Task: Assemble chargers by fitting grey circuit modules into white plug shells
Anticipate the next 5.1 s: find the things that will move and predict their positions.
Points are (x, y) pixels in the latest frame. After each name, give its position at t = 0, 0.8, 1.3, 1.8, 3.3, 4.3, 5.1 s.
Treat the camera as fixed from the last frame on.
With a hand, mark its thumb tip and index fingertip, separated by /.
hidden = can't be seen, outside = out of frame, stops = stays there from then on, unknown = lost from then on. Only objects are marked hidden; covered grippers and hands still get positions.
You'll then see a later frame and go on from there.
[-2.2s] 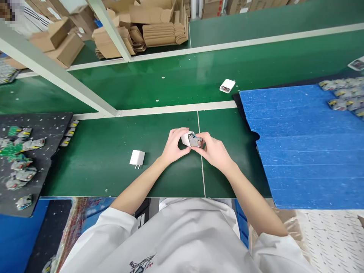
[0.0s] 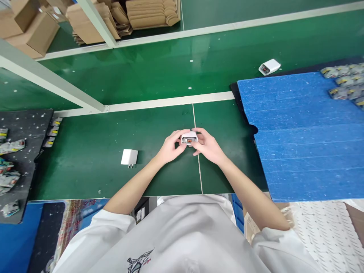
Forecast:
white plug shell: (189, 137) (190, 139) (185, 75) (308, 55) stops
white plug shell: (130, 157) (130, 157) (130, 157) (144, 142) (176, 132) (180, 132) (185, 138)
left hand: (186, 141)/(191, 132) (184, 140)/(191, 131) (132, 158)/(118, 147) (150, 145)/(139, 141) (185, 132)/(178, 122) (189, 136)/(182, 125) (192, 146)/(193, 128)
right hand: (190, 143)/(189, 132) (188, 146)/(186, 136) (186, 84)/(192, 75) (318, 82)/(326, 75) (186, 139)/(183, 126) (188, 139)/(187, 118) (186, 138)/(184, 125)

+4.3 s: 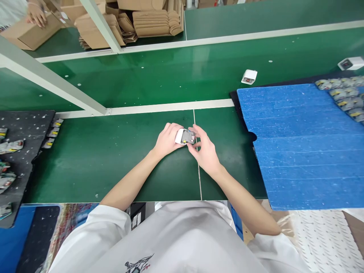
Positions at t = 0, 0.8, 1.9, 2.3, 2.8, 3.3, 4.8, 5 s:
white plug shell: (180, 136) (186, 143) (185, 136) (182, 134) (188, 83) (350, 105) stops
left hand: (189, 141)/(182, 130) (192, 151)/(193, 133) (188, 141)/(191, 127) (187, 140)/(189, 126) unknown
right hand: (188, 144)/(188, 124) (186, 143)/(185, 130) (186, 140)/(189, 126) (187, 139)/(188, 127) (187, 91)/(193, 79) (205, 126)/(213, 111) outside outside

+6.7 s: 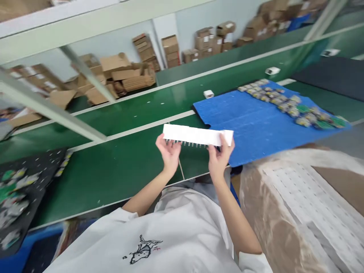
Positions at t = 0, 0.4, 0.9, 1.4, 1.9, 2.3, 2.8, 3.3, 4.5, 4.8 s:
row of white plug shells: (197, 136) (141, 140) (133, 139) (133, 138) (151, 133) stops
row of white plug shells: hidden hidden hidden hidden hidden (297, 200) (297, 200) (297, 200) (289, 198) (288, 197)
left hand: (179, 140)/(162, 132) (131, 149)/(119, 148) (120, 150)/(110, 146) (123, 138)/(111, 132) (273, 186)/(283, 192) (282, 185)/(279, 177) unknown
right hand: (210, 144)/(217, 132) (154, 141)/(154, 131) (148, 141)/(146, 129) (149, 143)/(150, 129) unknown

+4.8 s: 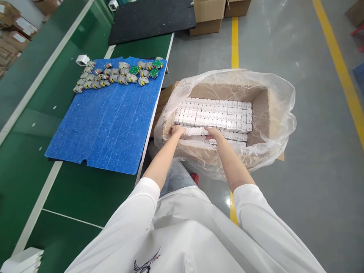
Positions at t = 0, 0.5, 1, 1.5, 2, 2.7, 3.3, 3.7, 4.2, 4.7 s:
row of white plug shells: (195, 131) (195, 130) (189, 123) outside outside outside stops
row of white plug shells: hidden hidden hidden hidden hidden hidden (212, 124) (212, 124) (231, 126) (231, 127)
left hand: (184, 129)/(178, 127) (185, 129)/(174, 122) (176, 129)/(159, 114) outside outside outside (204, 146)/(209, 148) (217, 131)/(217, 122) unknown
right hand: (203, 127)/(205, 128) (206, 124)/(209, 127) (211, 119)/(216, 116) (79, 222)/(94, 193) outside/(48, 257) (113, 209)/(102, 206) (223, 127)/(221, 127) (238, 127)/(243, 125) (238, 128)/(247, 127) (239, 126)/(243, 125)

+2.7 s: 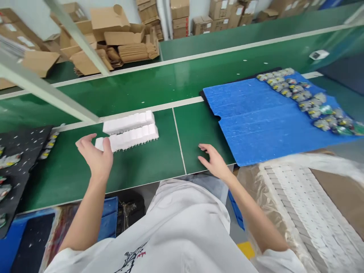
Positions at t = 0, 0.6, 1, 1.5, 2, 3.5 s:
row of white plug shells: hidden (319, 221) (319, 221) (335, 253) (335, 254) (258, 143)
left hand: (112, 138)/(103, 137) (293, 222)/(293, 230) (304, 227)/(313, 222) unknown
right hand: (199, 155)/(196, 145) (332, 243)/(326, 237) (333, 261)/(342, 271) (331, 262)/outside (336, 263)/(338, 269) (276, 157)/(300, 154)

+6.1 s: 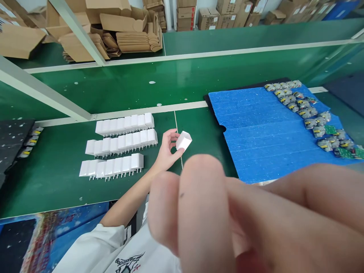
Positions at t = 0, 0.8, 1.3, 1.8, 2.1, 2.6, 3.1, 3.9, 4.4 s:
row of white plug shells: (125, 124) (126, 124) (110, 128) (115, 127) stops
row of white plug shells: (122, 143) (107, 144) (92, 147) (96, 142) stops
white plug shell: (184, 141) (170, 135) (170, 135) (172, 137) (192, 137) (188, 137) (183, 132) (163, 128) (163, 128)
grey circuit module: hidden hidden hidden hidden hidden (335, 140) (263, 119) (171, 131) (173, 133)
left hand: (185, 148)/(176, 131) (163, 139)/(155, 128) (146, 139)/(138, 131) (169, 147)/(166, 137) (181, 145)/(176, 132) (182, 146)/(178, 134) (176, 142)/(173, 131) (169, 139)/(170, 124) (169, 140)/(173, 126)
right hand: (181, 238)/(191, 265) (152, 115)/(153, 118) (143, 121)/(140, 124) (167, 137)/(172, 132) (189, 144)/(184, 134) (321, 138)/(333, 144) (258, 120)/(270, 113) (169, 124)/(174, 128) (172, 127)/(176, 130)

